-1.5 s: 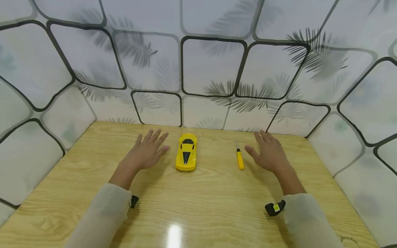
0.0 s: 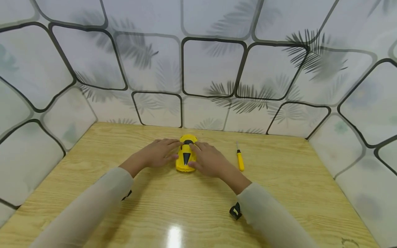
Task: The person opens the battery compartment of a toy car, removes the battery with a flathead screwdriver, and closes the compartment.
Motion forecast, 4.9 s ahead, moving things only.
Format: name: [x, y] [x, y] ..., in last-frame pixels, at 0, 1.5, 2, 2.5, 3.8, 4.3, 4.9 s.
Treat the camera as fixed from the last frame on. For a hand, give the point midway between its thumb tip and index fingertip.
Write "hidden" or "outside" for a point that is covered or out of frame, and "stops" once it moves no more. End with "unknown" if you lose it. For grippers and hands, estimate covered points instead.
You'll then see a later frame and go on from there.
yellow toy car: [187, 154] [197, 160] [203, 166] [205, 168] [204, 164] [204, 162] [204, 159]
left hand: [181, 150] [192, 158] [199, 165] [196, 157] [191, 156] stops
right hand: [189, 154] [199, 165] [207, 171] [208, 173] [210, 167] [212, 164] [212, 161]

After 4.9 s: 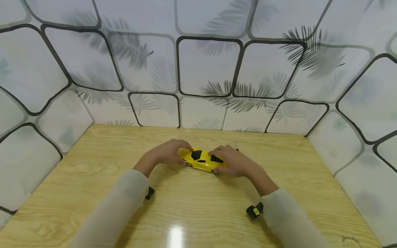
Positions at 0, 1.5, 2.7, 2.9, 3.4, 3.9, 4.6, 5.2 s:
yellow toy car: [202, 160] [204, 157] [201, 152] stops
left hand: [190, 157] [191, 157] [186, 154] [186, 153] [185, 149] [184, 147] [181, 149] [180, 145]
right hand: [210, 161] [213, 159] [213, 151] [214, 149] [213, 150] [214, 150] [214, 149] [216, 146]

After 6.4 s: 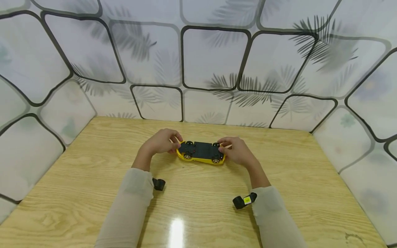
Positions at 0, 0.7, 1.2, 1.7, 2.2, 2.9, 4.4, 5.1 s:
yellow toy car: [202, 152] [202, 152] [203, 153] [202, 153] [202, 153] [201, 153] [202, 163] [202, 163]
black battery cover: [203, 151] [204, 151] [204, 151] [203, 151] [201, 151] [201, 151] [201, 159] [202, 160]
left hand: [182, 145] [182, 143] [183, 139] [188, 141] [192, 152] [190, 155] [192, 153] [193, 154]
right hand: [217, 146] [218, 146] [218, 145] [210, 146] [206, 152] [208, 158] [206, 176] [204, 179]

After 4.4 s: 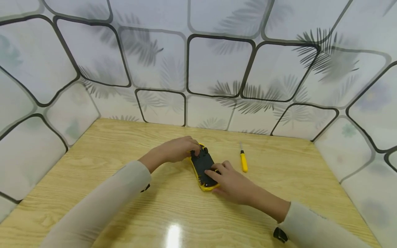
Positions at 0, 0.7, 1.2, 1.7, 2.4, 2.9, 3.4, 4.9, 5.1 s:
right hand: [207, 181] [206, 184] [205, 185] [205, 186] [204, 186] [204, 186] [204, 186] [206, 161] [207, 159]

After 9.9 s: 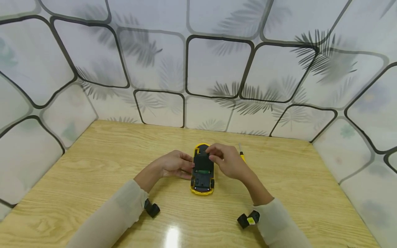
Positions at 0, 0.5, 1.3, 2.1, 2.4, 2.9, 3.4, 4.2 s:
black battery cover: [203, 162] [214, 154] [223, 148] [223, 153] stops
right hand: [208, 155] [219, 147] [227, 141] [226, 146] [226, 147] [229, 142] [239, 144] [242, 154]

